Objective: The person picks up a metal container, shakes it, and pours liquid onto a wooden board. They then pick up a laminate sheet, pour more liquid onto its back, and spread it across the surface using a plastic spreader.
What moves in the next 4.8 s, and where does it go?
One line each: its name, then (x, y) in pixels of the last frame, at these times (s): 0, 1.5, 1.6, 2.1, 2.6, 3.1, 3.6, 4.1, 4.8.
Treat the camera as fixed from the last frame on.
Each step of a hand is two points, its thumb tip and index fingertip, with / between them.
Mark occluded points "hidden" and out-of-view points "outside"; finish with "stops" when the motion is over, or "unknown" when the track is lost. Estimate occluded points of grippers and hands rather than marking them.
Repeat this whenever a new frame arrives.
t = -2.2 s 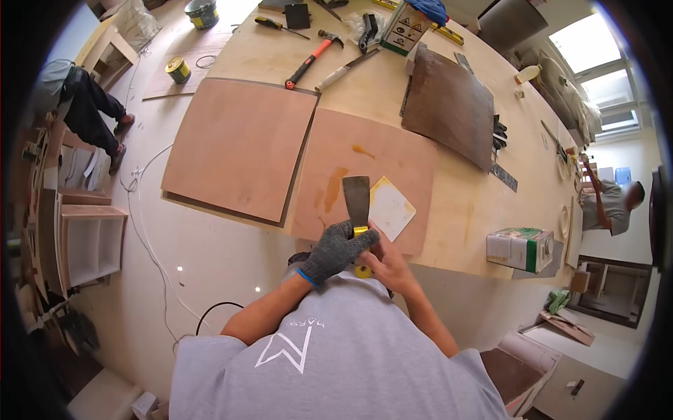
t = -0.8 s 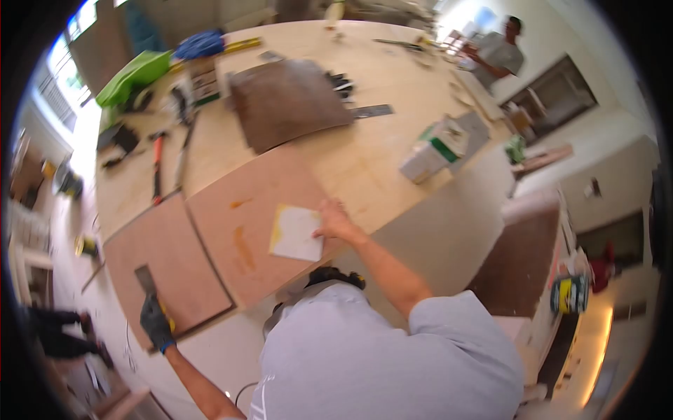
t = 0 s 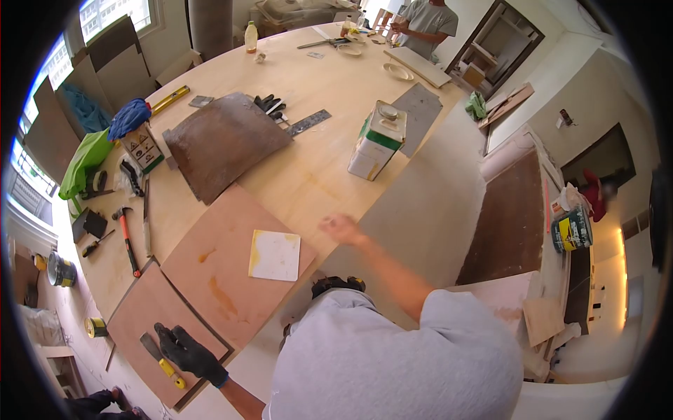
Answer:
green and white cut-open metal can: (377, 141) (368, 147) (360, 157) (376, 206) (368, 245) stops
left hand: (175, 329)/(159, 325) (362, 193)/(364, 194) (359, 192)/(368, 187) (365, 243)/(377, 222) (360, 280)/(371, 256) (356, 281)/(368, 257) (360, 281)/(370, 260) stops
right hand: (317, 226)/(323, 221) (386, 141)/(377, 105) (380, 141)/(371, 105) (403, 199)/(394, 171) (376, 242)/(374, 218) (358, 230)/(363, 225) (339, 214)/(349, 208) (346, 218)/(355, 210) (332, 212)/(338, 204)

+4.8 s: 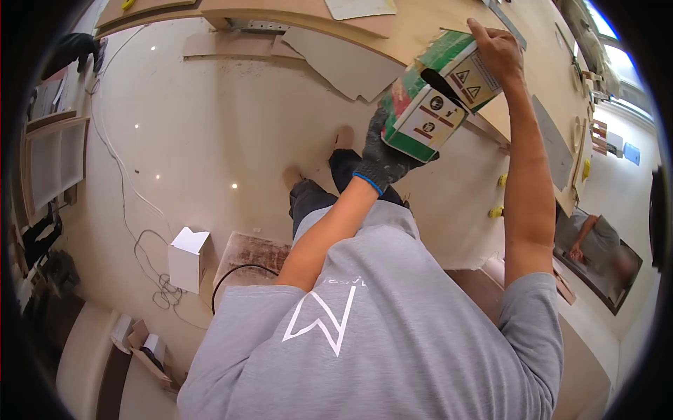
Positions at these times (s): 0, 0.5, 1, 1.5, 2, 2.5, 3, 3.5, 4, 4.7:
green and white cut-open metal can: (440, 94) (455, 92) outside hidden hidden hidden hidden hidden hidden hidden
left hand: (380, 105)/(416, 103) (380, 108)/(414, 113) (325, 4)/outside unknown
right hand: (468, 22)/(472, 38) (481, 58)/(488, 70) unknown

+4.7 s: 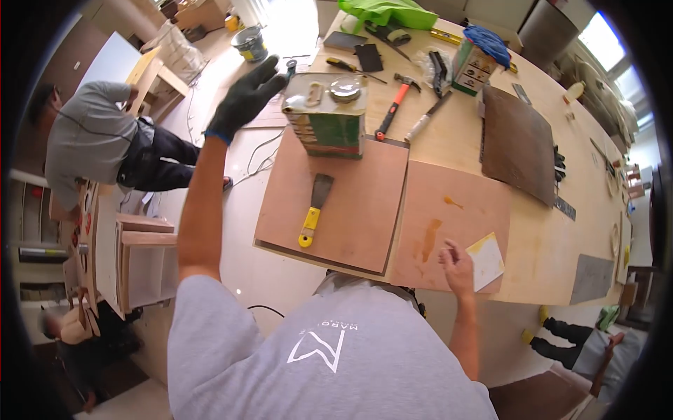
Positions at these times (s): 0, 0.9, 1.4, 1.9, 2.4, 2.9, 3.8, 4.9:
white square plastic spreader: (485, 261) (485, 261) (484, 260) (484, 259) (499, 225) (460, 173) (429, 214) (473, 240)
left hand: (281, 81)/(277, 60) (257, 192)/(250, 185) (384, 245)/(386, 240) (376, 243)/(377, 237) (369, 244)/(369, 238) (356, 286)/(352, 278) (367, 295)/(362, 290) (347, 294)/(342, 287)
right hand: (443, 251)/(445, 241) (484, 288)/(499, 291) (480, 270)/(509, 277) (475, 270)/(504, 274) (509, 229)/(509, 223) (471, 171)/(468, 159) (439, 201)/(430, 191) (489, 232)/(481, 222)

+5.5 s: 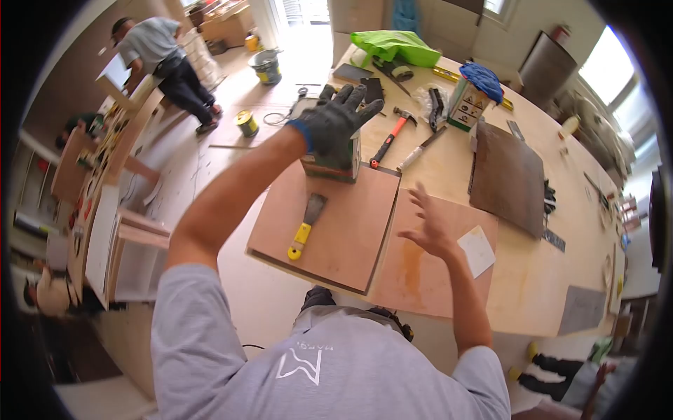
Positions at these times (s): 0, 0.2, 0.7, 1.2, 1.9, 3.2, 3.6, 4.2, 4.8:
yellow-handled putty knife: (306, 225) (306, 225) (306, 225) (280, 223) (324, 125) (326, 131) stops
green and white cut-open metal can: (329, 149) (328, 142) (319, 154) (318, 168) (297, 157) (373, 419) (467, 371) (488, 346) (484, 350)
left hand: (344, 160)/(375, 101) (332, 146)/(371, 104) (295, 156)/(320, 129) (279, 240)/(265, 214) (314, 126)/(323, 115) (312, 347)/(323, 337) (428, 352)/(428, 367) (451, 347)/(472, 352) (451, 350)/(472, 352)
right hand: (398, 236)/(420, 184) (358, 204)/(392, 160) (319, 200)/(378, 159) (301, 155)/(342, 115) (296, 179)/(334, 125) outside (469, 375)/(510, 378) (503, 353)/(529, 338) (511, 346)/(510, 344)

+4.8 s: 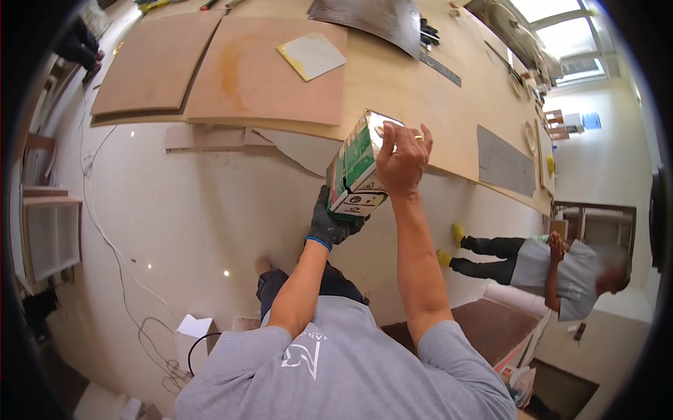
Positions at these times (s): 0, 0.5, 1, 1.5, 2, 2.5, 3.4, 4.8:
green and white cut-open metal can: (361, 166) (363, 164) (356, 166) (358, 161) (364, 150) (365, 149) (376, 100) (150, 24)
left hand: (323, 187)/(356, 190) (326, 190)/(360, 192) (323, 194)/(351, 185) (320, 191)/(348, 185) (323, 190)/(350, 185) (322, 189)/(349, 183) (297, 175)/(350, 162) (116, 100)/(135, 74)
right hand: (387, 126)/(387, 128) (384, 97)/(390, 112) (372, 120)/(381, 133) (378, 115)/(387, 136) (390, 65)/(398, 80) (383, 59)/(392, 63) (617, 73)/(575, 47) (333, 72)/(353, 50)

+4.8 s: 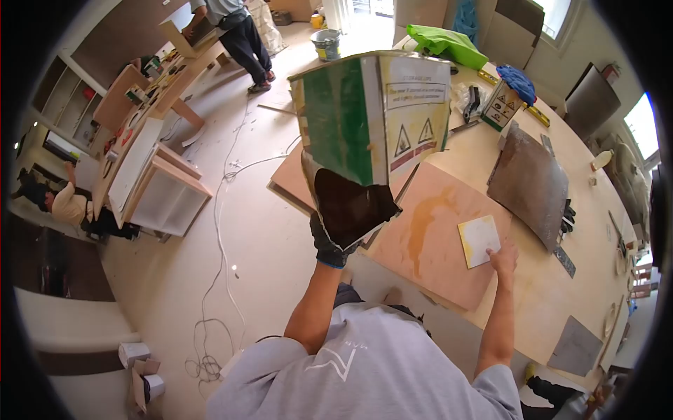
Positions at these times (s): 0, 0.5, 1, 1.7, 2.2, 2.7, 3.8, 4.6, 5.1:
green and white cut-open metal can: (363, 147) (369, 90) (388, 102) (343, 114) (352, 132) (378, 137) (330, 144) (254, 157) hidden
white square plastic spreader: (480, 240) (480, 243) (448, 144) (402, 268) (477, 247) (491, 260) (474, 268) stops
left hand: (317, 207)/(339, 190) (319, 161)/(356, 148) (337, 159)/(383, 149) (319, 178)/(354, 169) (308, 183)/(336, 168) (360, 183)/(361, 168) (310, 190)/(324, 177) (267, 203)/(286, 191) unknown
right hand: (486, 254)/(506, 237) (489, 250)/(495, 248) (478, 211)/(479, 183) (386, 314)/(385, 299) (503, 263)/(502, 258) (492, 280)/(492, 269) (496, 282)/(511, 280) (376, 263)/(373, 259) (349, 247)/(359, 247)

